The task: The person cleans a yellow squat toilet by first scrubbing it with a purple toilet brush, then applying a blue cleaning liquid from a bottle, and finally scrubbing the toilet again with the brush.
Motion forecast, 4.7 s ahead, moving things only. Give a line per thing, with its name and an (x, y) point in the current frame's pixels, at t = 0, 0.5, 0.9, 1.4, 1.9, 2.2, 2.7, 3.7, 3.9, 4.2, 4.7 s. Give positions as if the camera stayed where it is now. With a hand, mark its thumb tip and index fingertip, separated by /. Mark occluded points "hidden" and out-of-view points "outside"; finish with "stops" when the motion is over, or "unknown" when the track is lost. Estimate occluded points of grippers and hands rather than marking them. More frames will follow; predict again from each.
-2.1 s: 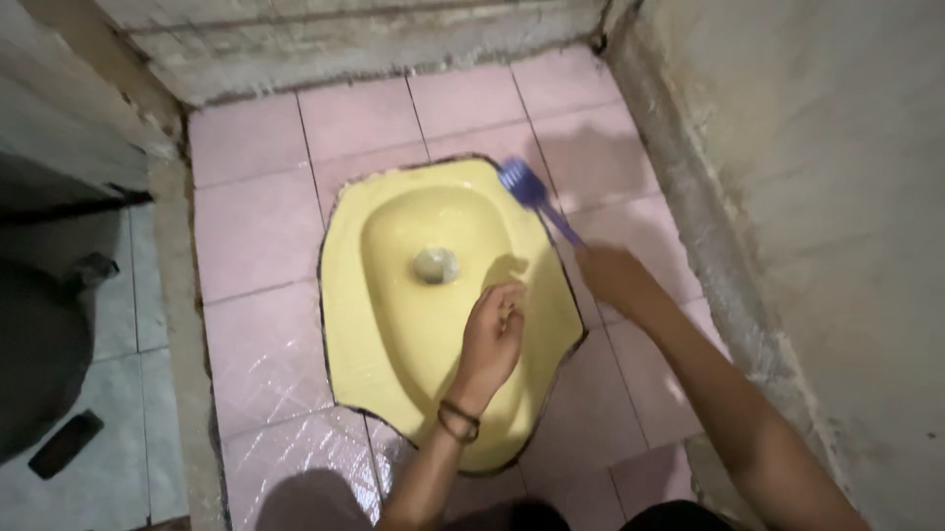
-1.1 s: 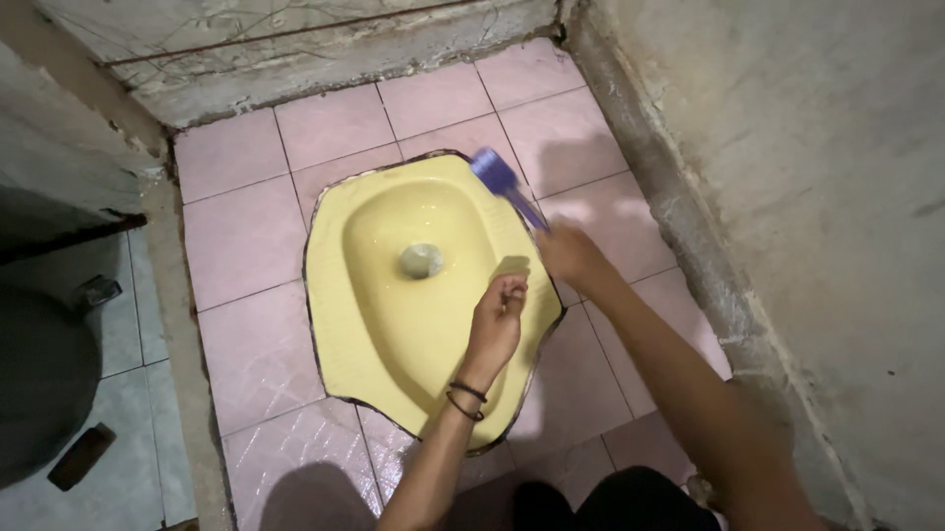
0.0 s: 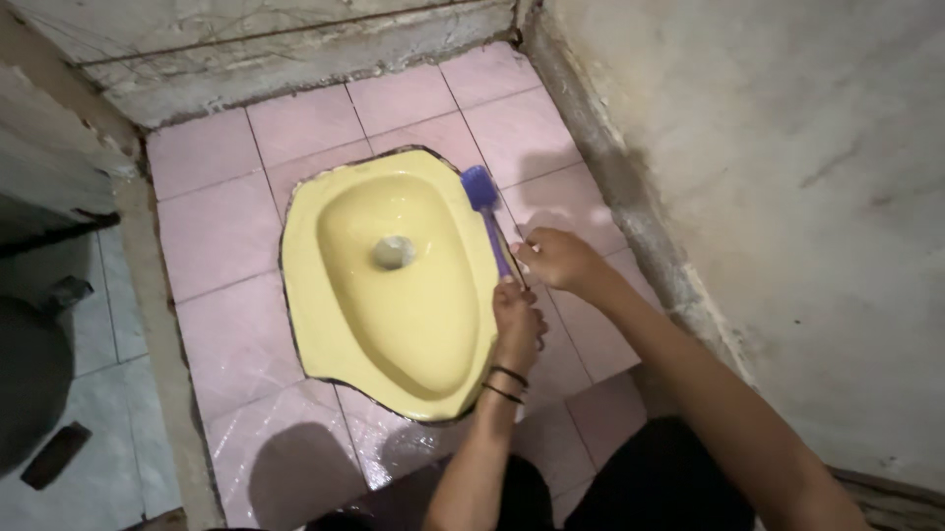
purple toilet brush: (493, 236) (496, 257) (469, 230) (462, 211) (457, 210) (479, 253) (500, 275) (479, 242) (503, 275) (455, 207) (453, 200)
left hand: (508, 276)/(524, 288) (499, 297)/(522, 315) (480, 270)/(504, 293) (481, 256)/(495, 272) (475, 255)/(480, 268) (493, 295)/(489, 303) (503, 322)/(501, 327) (489, 293)/(490, 305) (509, 323)/(504, 329) (469, 257)/(469, 275) (465, 249)/(462, 268)
right hand: (513, 247)/(526, 253) (539, 286)/(544, 280) (541, 278)/(548, 270) (538, 262)/(545, 251) stops

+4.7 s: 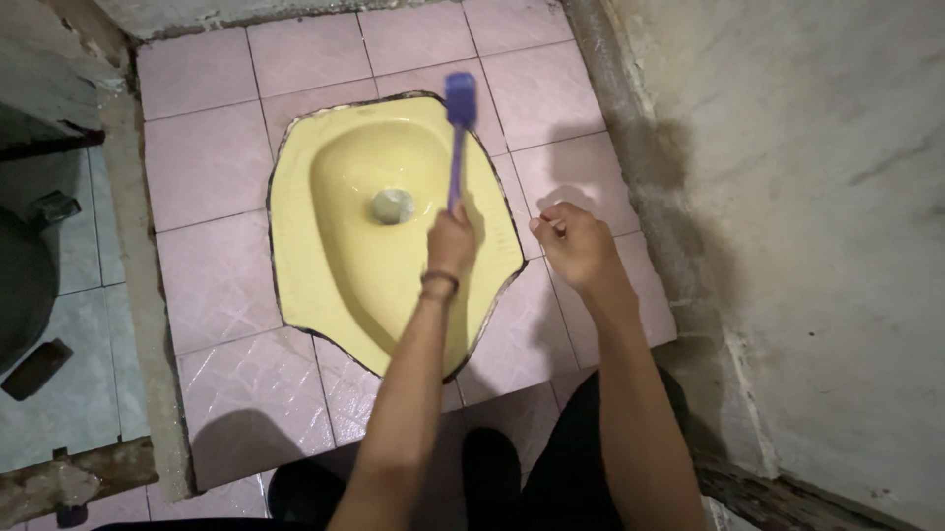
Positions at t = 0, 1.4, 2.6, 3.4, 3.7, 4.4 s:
purple toilet brush: (458, 153) (353, 148) (243, 105) (302, 102) (280, 116) (203, 97)
left hand: (463, 207)/(459, 226) (336, 193)/(324, 215) (196, 137)/(189, 141) (276, 126)/(265, 138) (259, 144)/(247, 162) (163, 127)/(163, 135)
right hand: (534, 223)/(544, 214) (481, 226)/(490, 222) (409, 196)/(428, 194) (334, 197)/(355, 193) (309, 202)/(330, 203) (338, 209)/(357, 211)

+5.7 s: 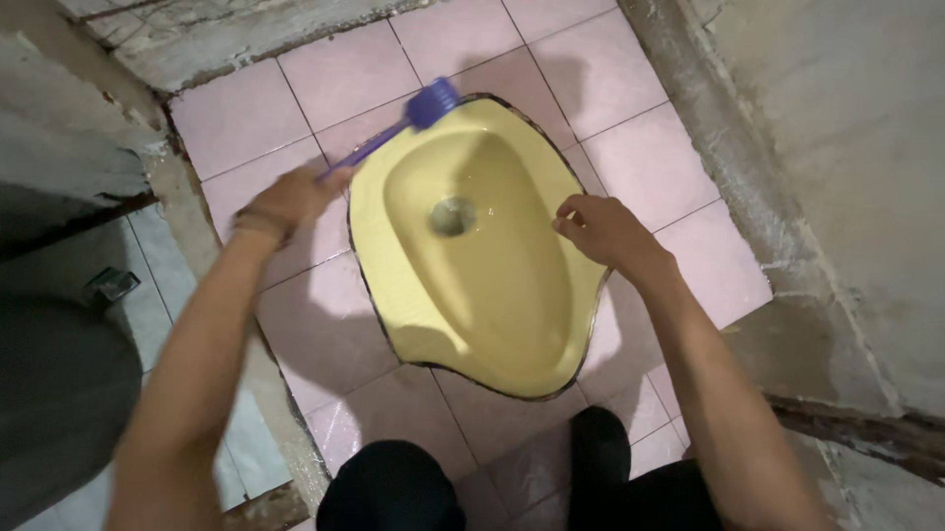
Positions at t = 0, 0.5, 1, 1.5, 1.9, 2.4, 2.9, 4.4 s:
purple toilet brush: (378, 140) (349, 148) (363, 138) (410, 119) (396, 121) (342, 151) (373, 135) (334, 146)
left hand: (350, 169)/(336, 170) (327, 180)/(313, 175) (333, 168)/(323, 171) (375, 140)/(354, 144) (369, 143)/(347, 150) (317, 182)/(305, 169) (343, 166)/(325, 156) (297, 174)/(263, 185)
right hand: (555, 225)/(562, 219) (558, 223)/(565, 217) (557, 216)/(565, 209) (555, 211)/(561, 206) (560, 215)/(567, 208) (553, 212)/(561, 204) (556, 207)/(564, 200) (556, 195)/(562, 188)

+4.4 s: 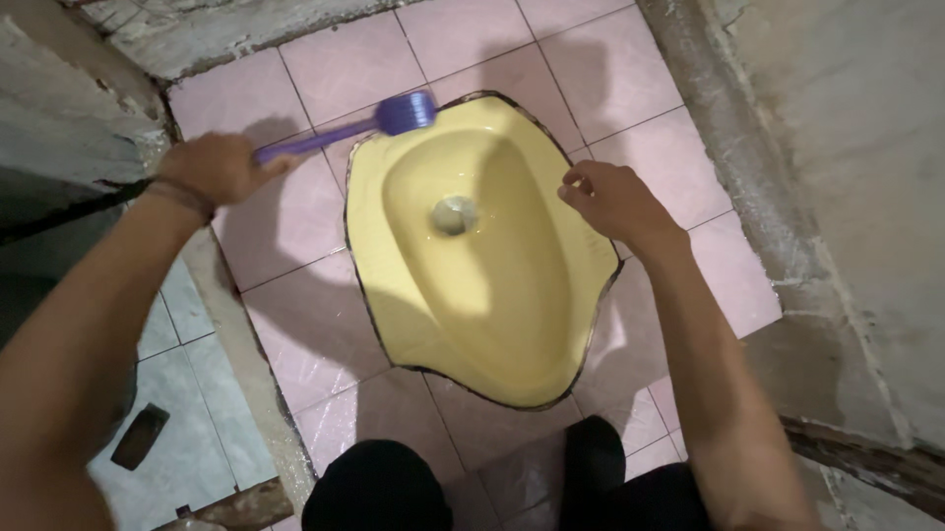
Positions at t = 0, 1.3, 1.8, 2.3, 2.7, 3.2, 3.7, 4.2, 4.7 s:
purple toilet brush: (340, 134) (376, 135) (370, 139) (384, 132) (426, 109) (383, 129) (356, 142) (382, 128) (433, 108)
left hand: (301, 162)/(266, 171) (350, 172)/(323, 173) (344, 174)/(318, 168) (350, 167)/(328, 165) (396, 145)/(374, 138) (351, 163)/(324, 165) (323, 178)/(296, 180) (351, 162)/(329, 163) (402, 142)/(379, 134)

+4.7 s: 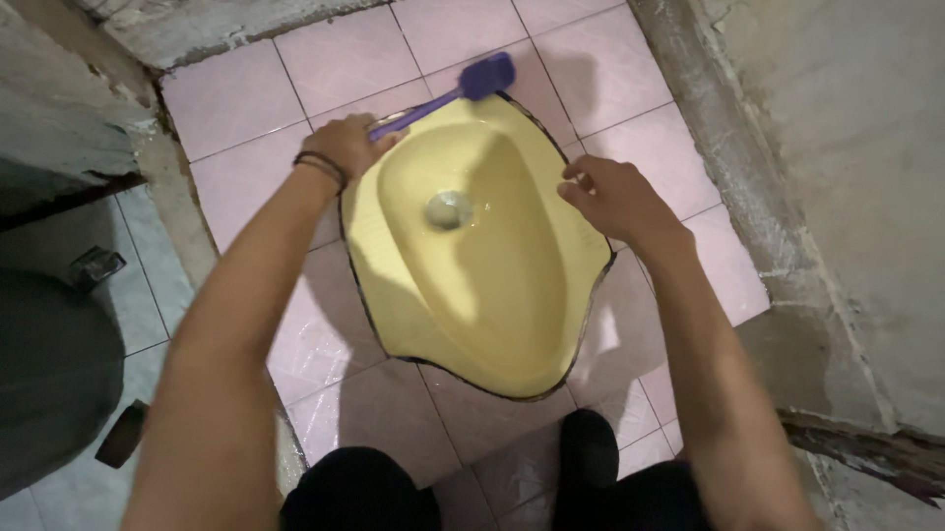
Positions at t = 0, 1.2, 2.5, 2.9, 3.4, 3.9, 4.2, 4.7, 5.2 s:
purple toilet brush: (430, 106) (437, 105) (420, 114) (342, 147) (402, 126) (443, 109) (349, 139) (405, 126) (415, 124)
left hand: (398, 140)/(374, 132) (404, 141)/(379, 132) (391, 152)/(359, 142) (316, 185)/(292, 191) (370, 162)/(344, 158) (414, 146)/(375, 137) (320, 178)/(288, 182) (372, 163)/(344, 157) (386, 158)/(349, 152)

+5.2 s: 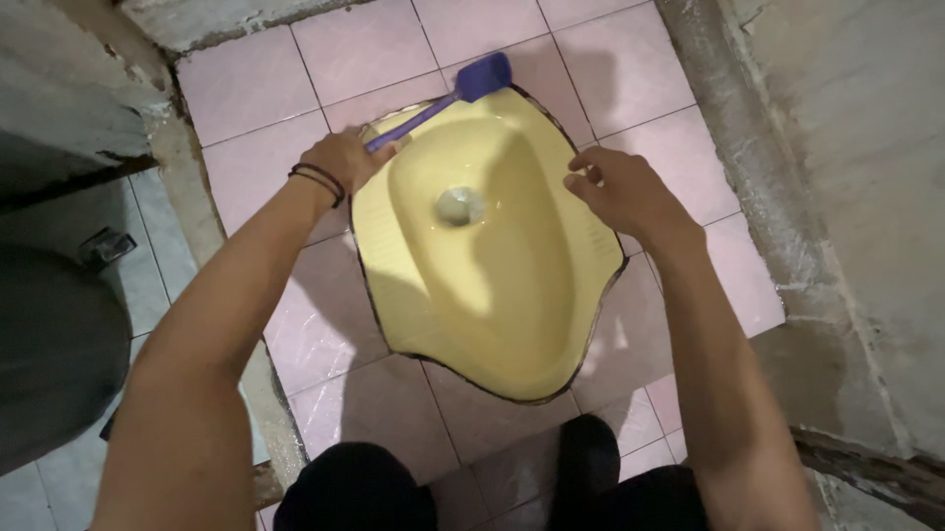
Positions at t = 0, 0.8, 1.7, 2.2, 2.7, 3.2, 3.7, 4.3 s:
purple toilet brush: (427, 114) (442, 115) (377, 130) (461, 100) (546, 142) (632, 175) (626, 119) (597, 127)
left hand: (396, 147)/(360, 139) (413, 150)/(383, 153) (352, 168)/(333, 164) (437, 136)/(414, 144) (538, 178)/(561, 212) (610, 246)/(603, 259) (589, 235)/(583, 240) (601, 231)/(604, 238)
right hand: (568, 181)/(576, 169) (563, 180)/(571, 166) (578, 178)/(585, 166) (589, 180)/(593, 168) (554, 194)/(548, 213) (665, 223)/(666, 237) (663, 168)/(662, 185) (634, 173)/(633, 187)

